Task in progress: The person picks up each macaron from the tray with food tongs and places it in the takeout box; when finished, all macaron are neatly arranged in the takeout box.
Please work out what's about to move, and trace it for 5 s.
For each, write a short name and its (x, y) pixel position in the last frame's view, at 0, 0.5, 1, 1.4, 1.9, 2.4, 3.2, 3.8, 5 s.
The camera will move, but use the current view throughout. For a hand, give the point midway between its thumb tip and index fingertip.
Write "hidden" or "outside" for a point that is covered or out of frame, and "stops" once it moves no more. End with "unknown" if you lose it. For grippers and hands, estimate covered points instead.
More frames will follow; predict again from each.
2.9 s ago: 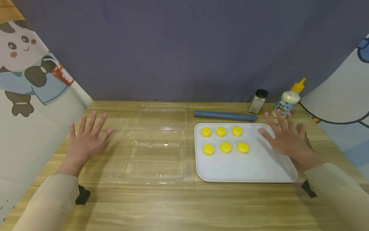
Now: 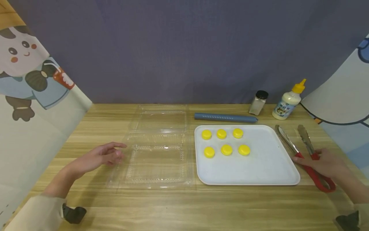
red-handled metal tongs: (306, 157) (306, 157) (306, 157) (307, 152) (310, 146) (310, 142) (301, 135) (285, 141) (279, 152)

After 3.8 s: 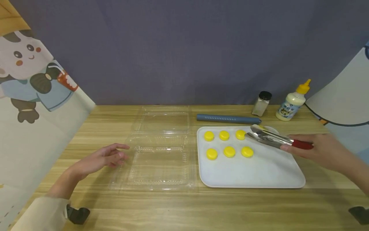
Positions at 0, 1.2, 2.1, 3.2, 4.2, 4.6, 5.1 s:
red-handled metal tongs: (290, 143) (283, 154) (279, 144) (214, 135) (170, 145) stops
yellow macaron: (247, 152) (247, 150) (244, 141) (184, 137) (144, 149) (142, 151) (142, 153)
right hand: (290, 144) (281, 157) (278, 148) (211, 139) (168, 151) (166, 155) (163, 149)

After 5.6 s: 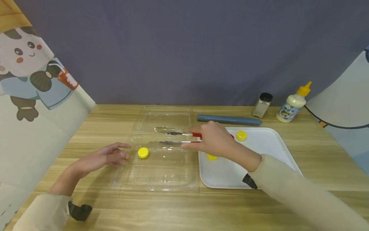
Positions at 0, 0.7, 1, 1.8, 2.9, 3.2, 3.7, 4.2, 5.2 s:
red-handled metal tongs: (191, 139) (233, 133) (247, 136) (266, 148) (264, 154) (264, 154) (266, 149) (258, 142) (213, 136)
yellow macaron: (230, 152) (230, 152) (230, 152) (230, 152) (230, 151) (230, 151) (232, 145) (222, 137) (180, 138)
right hand: (185, 140) (231, 135) (245, 137) (266, 150) (263, 156) (263, 156) (264, 152) (256, 144) (208, 139)

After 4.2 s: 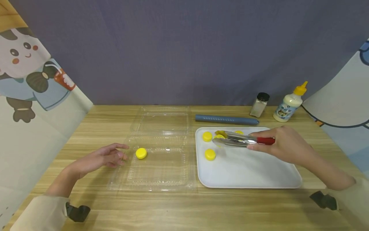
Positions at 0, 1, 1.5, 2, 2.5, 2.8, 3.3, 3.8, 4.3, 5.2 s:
red-handled metal tongs: (255, 141) (211, 136) (192, 139) (183, 143) (180, 143) (179, 144) (184, 141) (204, 137) (228, 137) (244, 151)
yellow macaron: (220, 137) (178, 139) (163, 144) (157, 150) (154, 151) stops
right hand: (253, 143) (205, 139) (186, 142) (178, 147) (173, 148) (173, 148) (178, 142) (201, 139) (225, 138) (240, 152)

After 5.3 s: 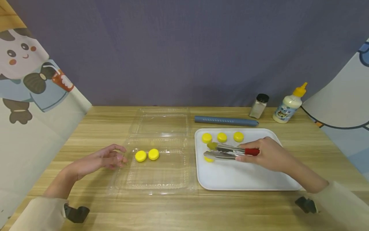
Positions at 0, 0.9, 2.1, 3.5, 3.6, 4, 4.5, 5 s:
red-handled metal tongs: (244, 153) (240, 157) (239, 142) (194, 145) (194, 146) (192, 147) (192, 148) (197, 143)
yellow macaron: (209, 157) (210, 155) (205, 139) (167, 149) (167, 149) (166, 151) (168, 154) (168, 154)
right hand: (240, 155) (235, 159) (234, 144) (188, 150) (187, 150) (186, 151) (185, 151) (192, 145)

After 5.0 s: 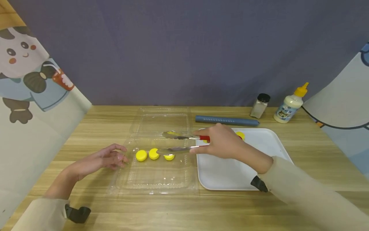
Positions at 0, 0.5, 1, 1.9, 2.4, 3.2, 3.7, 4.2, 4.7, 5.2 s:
red-handled metal tongs: (198, 143) (220, 138) (244, 133) (270, 135) (272, 137) (272, 140) (270, 138) (253, 138) (222, 142) (191, 153)
yellow macaron: (240, 135) (240, 135) (240, 135) (240, 135) (240, 135) (241, 135) (237, 132) (217, 134) (186, 141) (158, 154)
right hand: (193, 145) (214, 139) (242, 134) (268, 136) (268, 138) (269, 140) (266, 139) (247, 139) (215, 144) (183, 156)

